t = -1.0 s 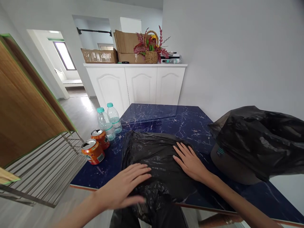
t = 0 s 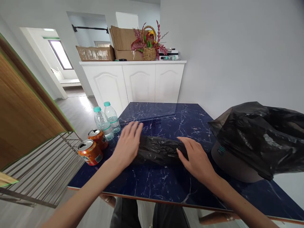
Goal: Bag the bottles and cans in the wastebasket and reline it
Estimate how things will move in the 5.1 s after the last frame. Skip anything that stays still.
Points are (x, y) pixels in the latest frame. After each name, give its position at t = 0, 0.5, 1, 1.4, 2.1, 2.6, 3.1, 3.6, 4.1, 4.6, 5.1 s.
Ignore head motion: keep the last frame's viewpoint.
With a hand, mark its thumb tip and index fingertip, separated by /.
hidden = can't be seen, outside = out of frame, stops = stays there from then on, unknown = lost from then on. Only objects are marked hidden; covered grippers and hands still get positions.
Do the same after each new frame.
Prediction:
spare black trash bag: (159, 151) (156, 150) (153, 156) (150, 157) (144, 188) (170, 166) (178, 163) (174, 161) (170, 170) (168, 168) (166, 169)
left hand: (140, 140)/(144, 126) (145, 146)/(145, 137) (132, 164)/(135, 149) (109, 188)/(115, 175) (115, 197)/(114, 170) (161, 146)/(163, 137) (165, 163)/(172, 159) (158, 174)/(165, 166) (154, 161)/(157, 150) (165, 175)/(167, 156) (158, 177)/(164, 162)
right hand: (178, 149)/(176, 138) (166, 150)/(163, 141) (167, 150)/(162, 139) (125, 180)/(121, 176) unknown

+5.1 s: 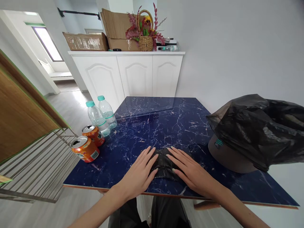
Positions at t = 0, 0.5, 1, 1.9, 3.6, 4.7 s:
spare black trash bag: (164, 165) (173, 163) (185, 126) (193, 119) hidden (204, 130)
black bin liner bag: (259, 128) (259, 128) (259, 128) (259, 128) (209, 129) (164, 129)
mauve plastic wastebasket: (235, 153) (235, 153) (235, 153) (235, 153) (195, 152) (161, 152)
left hand: (156, 172)/(161, 158) (177, 185)/(172, 178) (192, 137)/(185, 136) (206, 133)/(203, 131) (135, 167)/(139, 154) (133, 168)/(139, 156)
right hand: (175, 171)/(166, 155) (206, 169)/(199, 154) (202, 169)/(196, 154) (198, 165)/(191, 157) (209, 154)/(198, 144) (176, 161)/(174, 151)

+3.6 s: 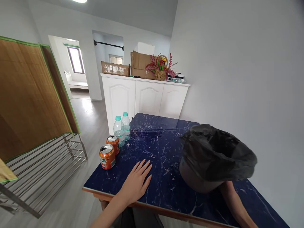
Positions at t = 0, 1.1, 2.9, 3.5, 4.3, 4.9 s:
black bin liner bag: (218, 152) (179, 146) (194, 150) (198, 152) stops
mauve plastic wastebasket: (204, 174) (172, 169) (177, 169) stops
clear bottle with teal cap: (126, 127) (126, 127) (126, 127) (128, 128) (179, 108) (171, 137)
left hand: (150, 178)/(155, 166) (149, 178)/(154, 168) (148, 129)/(153, 130) (138, 117)/(135, 114) (221, 67)/(199, 45) (184, 136)/(184, 130)
right hand: (218, 174)/(207, 166) (188, 178)/(185, 169) (203, 189)/(195, 177) (207, 183)/(201, 176) (208, 183)/(201, 177) (207, 183)/(201, 179)

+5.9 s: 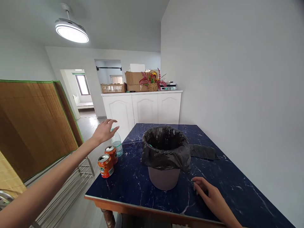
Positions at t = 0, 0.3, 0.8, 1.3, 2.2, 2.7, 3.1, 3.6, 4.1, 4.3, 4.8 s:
black bin liner bag: (166, 149) (166, 149) (166, 149) (166, 149) (166, 149) (166, 149) (166, 149) (166, 149) (166, 149) (165, 153) (164, 137)
clear bottle with teal cap: (117, 143) (116, 143) (143, 118) (160, 145) (160, 145) (160, 145) (160, 145) (160, 145) (160, 145) (160, 145) hidden
orange soda can: (111, 155) (111, 155) (111, 155) (111, 155) (128, 119) (163, 139) (163, 139) hidden hidden hidden hidden
orange soda can: (106, 166) (106, 166) (106, 166) (106, 166) (106, 166) (106, 166) (110, 160) (169, 136) (167, 140) stops
left hand: (119, 127)/(118, 123) (119, 133)/(116, 130) (133, 111)/(130, 102) (149, 130)/(156, 130) (127, 120)/(120, 110) (130, 138)/(129, 131) (113, 157)/(110, 148) (169, 129)/(163, 119) unknown
right hand: (194, 184)/(192, 183) (194, 185)/(192, 183) (194, 185)/(193, 184) (195, 184)/(192, 183) (195, 185)/(193, 184) (195, 185)/(192, 183) (194, 184)/(193, 184) (194, 184)/(192, 184) (191, 171)/(187, 177) (189, 149)/(185, 158) (187, 116)/(196, 114)

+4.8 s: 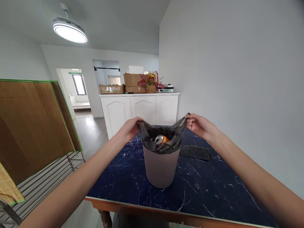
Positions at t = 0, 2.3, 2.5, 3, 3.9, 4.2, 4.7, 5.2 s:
black bin liner bag: (162, 137) (113, 164) (113, 164) (117, 178) (120, 183) (120, 186) (123, 186) (116, 189)
right hand: (183, 118)/(192, 116) (159, 131)/(162, 125) (154, 134)/(157, 127) (132, 162)/(142, 131) (146, 141)/(142, 147) (149, 141)/(147, 148) (152, 141)/(150, 150) (137, 146)/(137, 155)

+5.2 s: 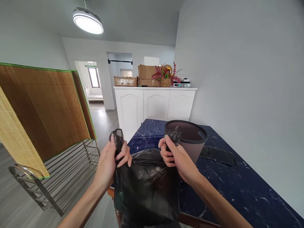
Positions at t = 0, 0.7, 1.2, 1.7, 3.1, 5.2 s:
black bin liner bag: (147, 185) (144, 180) (147, 193) (146, 179) (139, 183) (147, 177)
left hand: (118, 133)/(119, 155) (140, 138)/(142, 136) (146, 166)/(154, 160) (136, 167)/(133, 156) (128, 144)/(128, 155) (142, 150)/(144, 158)
right hand: (163, 137)/(161, 148) (135, 150)/(141, 147) unknown

